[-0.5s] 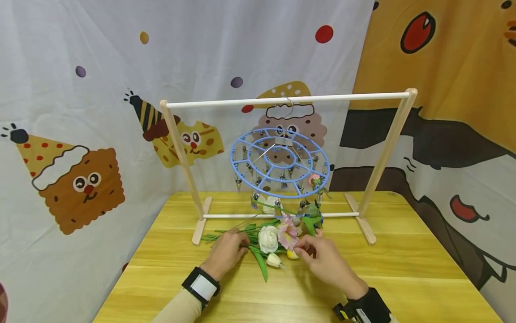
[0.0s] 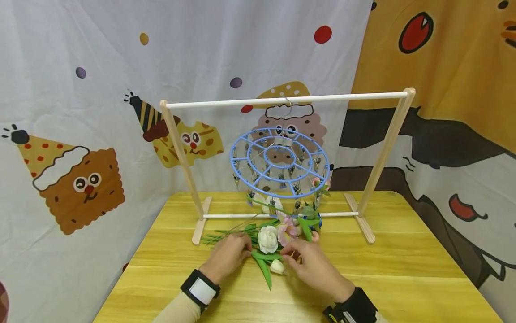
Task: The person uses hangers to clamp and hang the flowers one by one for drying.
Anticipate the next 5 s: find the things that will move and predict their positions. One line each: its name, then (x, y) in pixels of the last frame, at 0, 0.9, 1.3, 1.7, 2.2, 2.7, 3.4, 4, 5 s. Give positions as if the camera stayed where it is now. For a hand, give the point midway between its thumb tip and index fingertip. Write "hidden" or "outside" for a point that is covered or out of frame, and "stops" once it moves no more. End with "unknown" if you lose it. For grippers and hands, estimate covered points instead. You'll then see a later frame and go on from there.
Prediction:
white tulip with green stem: (259, 256) (269, 248) (267, 236) (264, 226) (259, 224) (258, 222) (258, 221) (260, 219) (275, 218)
left hand: (253, 255) (271, 251) (251, 219) (263, 229) (264, 229) (259, 226) (259, 223) (261, 221) (276, 221)
right hand: (285, 258) (280, 255) (291, 248) (285, 241) (279, 232) (272, 209) (271, 206) (280, 207) (285, 210)

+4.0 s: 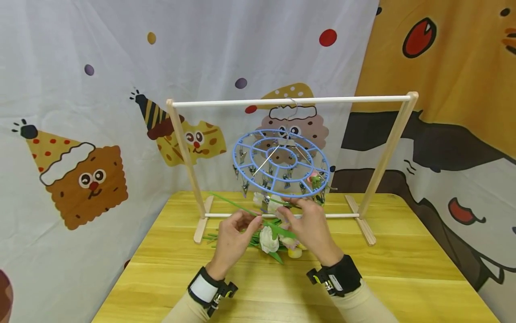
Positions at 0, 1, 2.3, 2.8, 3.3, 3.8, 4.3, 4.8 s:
white tulip with green stem: (263, 218) (280, 216) (293, 215) (295, 220) (309, 221) (312, 217) (311, 213) (289, 216)
left hand: (264, 220) (279, 220) (287, 220) (287, 223) (277, 231) (262, 235) (251, 240) (252, 246)
right hand: (283, 206) (287, 210) (289, 210) (289, 211) (306, 207) (320, 200) (320, 199) (315, 213)

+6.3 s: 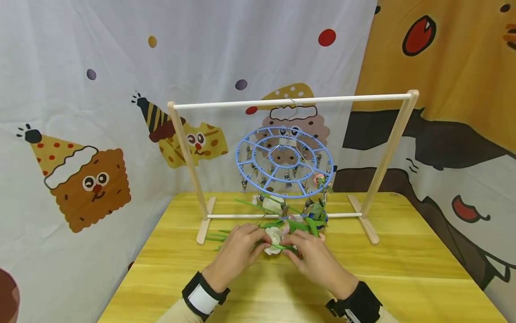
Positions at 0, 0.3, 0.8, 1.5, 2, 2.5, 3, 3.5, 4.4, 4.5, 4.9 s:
yellow tulip with green stem: (276, 246) (269, 236) (266, 232) (262, 228) (257, 228) (255, 228) (256, 227) (257, 228) (261, 229) stops
left hand: (273, 246) (255, 230) (268, 237) (267, 231) (259, 230) (256, 229) (257, 228) (259, 230) (264, 232) stops
right hand: (285, 251) (295, 247) (286, 243) (295, 202) (294, 202) (308, 199) (326, 190) (332, 186) (310, 222) (300, 222) (303, 210)

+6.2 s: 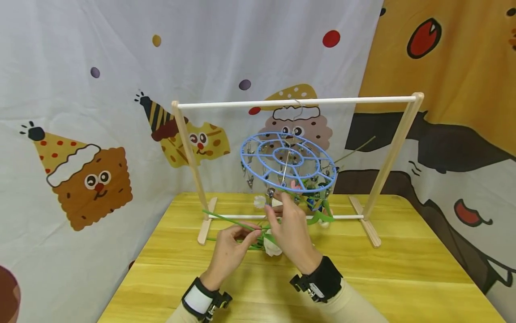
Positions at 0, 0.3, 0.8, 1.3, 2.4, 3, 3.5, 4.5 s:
yellow tulip with green stem: (260, 231) (260, 230) (264, 227) (265, 223) (280, 219) (282, 216) (280, 214) (273, 213)
left hand: (264, 232) (264, 232) (266, 229) (268, 223) (279, 219) (283, 219) (281, 218) (270, 227)
right hand: (270, 204) (277, 203) (281, 202) (285, 207) (287, 209) (286, 210) (284, 209) (291, 209)

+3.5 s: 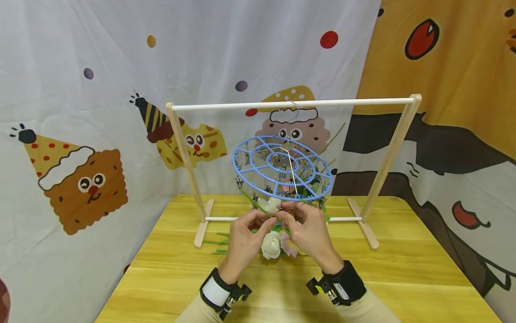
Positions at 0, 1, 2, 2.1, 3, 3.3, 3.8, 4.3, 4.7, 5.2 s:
cream tulip with green stem: hidden hidden hidden hidden (262, 254) (262, 252) (263, 249) (269, 240) (285, 224) (276, 231)
pale yellow tulip with green stem: hidden hidden hidden hidden (310, 250) (310, 250) (312, 254) (283, 263) (286, 272) (286, 272)
left hand: (278, 221) (267, 230) (246, 251) (246, 252) (251, 259) (256, 258) (260, 253) (258, 233) (268, 245) (286, 238)
right hand: (280, 212) (288, 212) (282, 245) (278, 249) (269, 255) (268, 255) (269, 254) (283, 238) (292, 227) (282, 231)

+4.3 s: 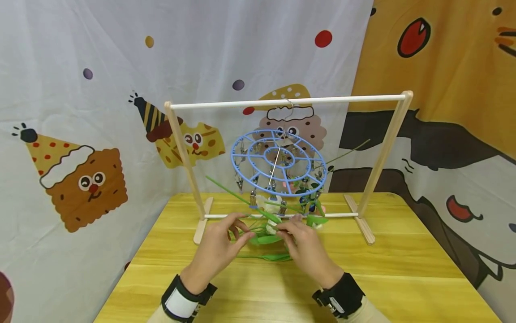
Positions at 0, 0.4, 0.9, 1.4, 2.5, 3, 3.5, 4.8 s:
cream tulip with green stem: (266, 235) (282, 219) (272, 226) (264, 222) (254, 222) (255, 224) (250, 223) (260, 218)
left hand: (256, 228) (265, 240) (282, 233) (277, 231) (262, 228) (263, 230) (257, 227) (268, 226)
right hand: (280, 233) (289, 222) (279, 225) (270, 220) (291, 198) (313, 194) (328, 186) (287, 201)

